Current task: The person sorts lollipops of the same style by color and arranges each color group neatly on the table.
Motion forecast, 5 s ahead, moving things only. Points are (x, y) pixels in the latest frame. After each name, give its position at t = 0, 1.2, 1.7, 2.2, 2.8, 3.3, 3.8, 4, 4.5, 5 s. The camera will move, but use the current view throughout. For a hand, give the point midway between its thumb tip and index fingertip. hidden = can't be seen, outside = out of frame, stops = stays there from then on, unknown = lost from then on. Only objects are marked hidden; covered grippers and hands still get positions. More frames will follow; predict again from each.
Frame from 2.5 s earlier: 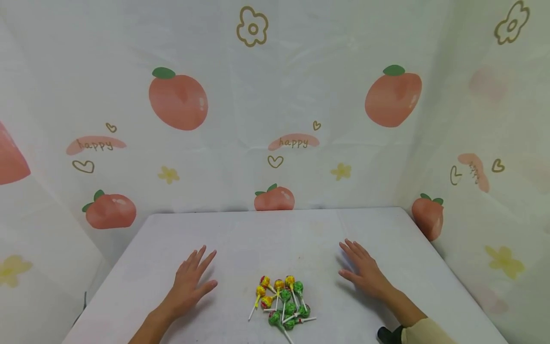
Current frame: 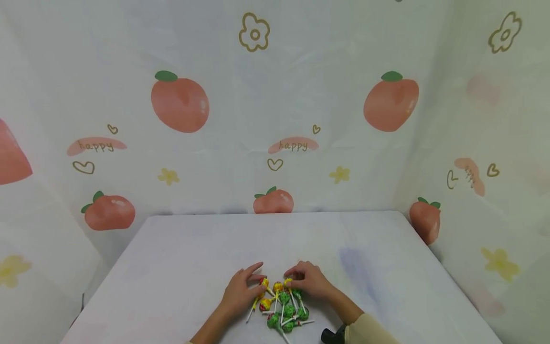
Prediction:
yellow lollipop: (266, 284) (266, 284) (264, 279) (260, 266) (236, 248) (220, 250) (216, 255) stops
left hand: (262, 276) (264, 282) (263, 279) (259, 266) (234, 248) (219, 247) (212, 255) stops

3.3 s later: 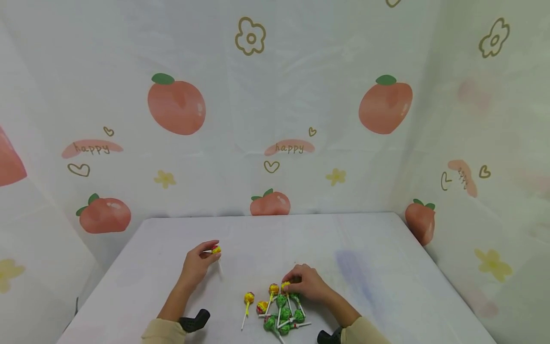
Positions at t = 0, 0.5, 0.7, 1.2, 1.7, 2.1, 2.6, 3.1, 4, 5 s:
yellow lollipop: (285, 287) (285, 286) (286, 286) (286, 286) (286, 286) (286, 285) (288, 280) (285, 263) (269, 234) (243, 253)
left hand: (216, 250) (209, 257) stops

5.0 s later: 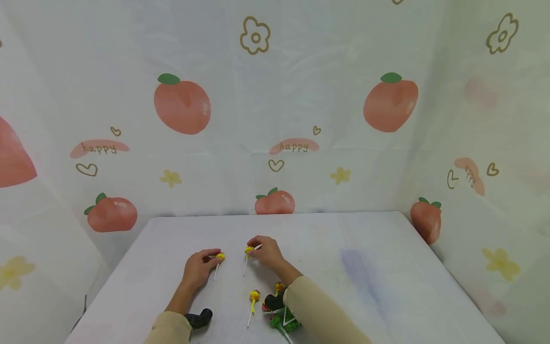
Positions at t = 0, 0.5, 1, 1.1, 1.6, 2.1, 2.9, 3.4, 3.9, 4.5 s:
yellow lollipop: (248, 251) (237, 258) (233, 260) stops
right hand: (244, 252) (233, 259) (229, 260) (228, 260) (227, 260) (228, 259) (229, 257) (240, 258) (253, 272) (265, 286)

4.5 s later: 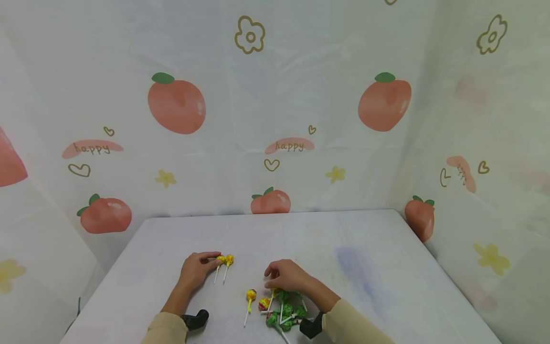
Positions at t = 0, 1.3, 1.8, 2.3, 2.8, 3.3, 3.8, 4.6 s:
yellow lollipop: (275, 290) (275, 285) (276, 266) (270, 246) (261, 238) (253, 243) (242, 255) (237, 260)
right hand: (262, 286) (268, 289) (270, 269) (263, 248) (254, 240) (247, 243) (237, 257) (232, 262)

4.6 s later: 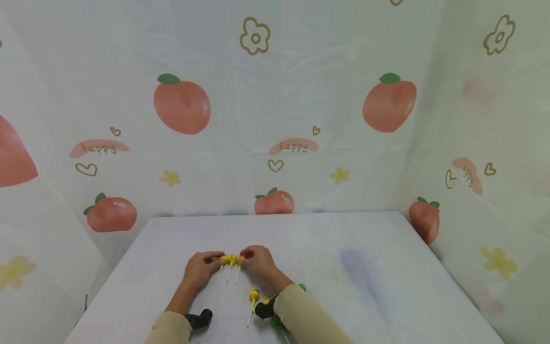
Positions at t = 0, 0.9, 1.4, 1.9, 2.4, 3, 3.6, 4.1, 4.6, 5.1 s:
yellow lollipop: (254, 296) (254, 296) (254, 296) (254, 296) (254, 296) (254, 296) (253, 296) (254, 295) (262, 280) (268, 269)
right hand: (236, 261) (237, 261) (238, 259) (244, 256) (243, 267) (244, 289) (248, 301) (250, 300) (257, 283) (263, 271)

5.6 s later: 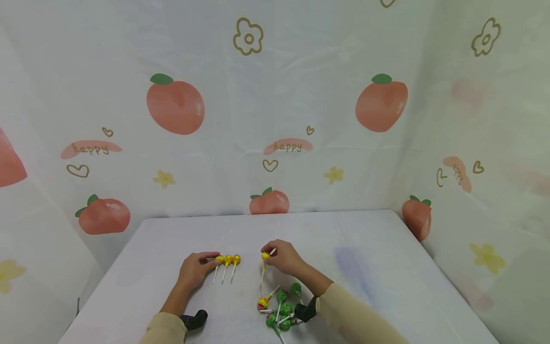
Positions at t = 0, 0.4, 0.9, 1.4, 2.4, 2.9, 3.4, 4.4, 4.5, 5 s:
yellow lollipop: (265, 258) (260, 255) (252, 256) (248, 258) stops
right hand: (260, 260) (255, 256) (248, 256) (243, 259) (242, 261) (241, 260) (242, 259) (260, 259) (262, 260) (261, 278)

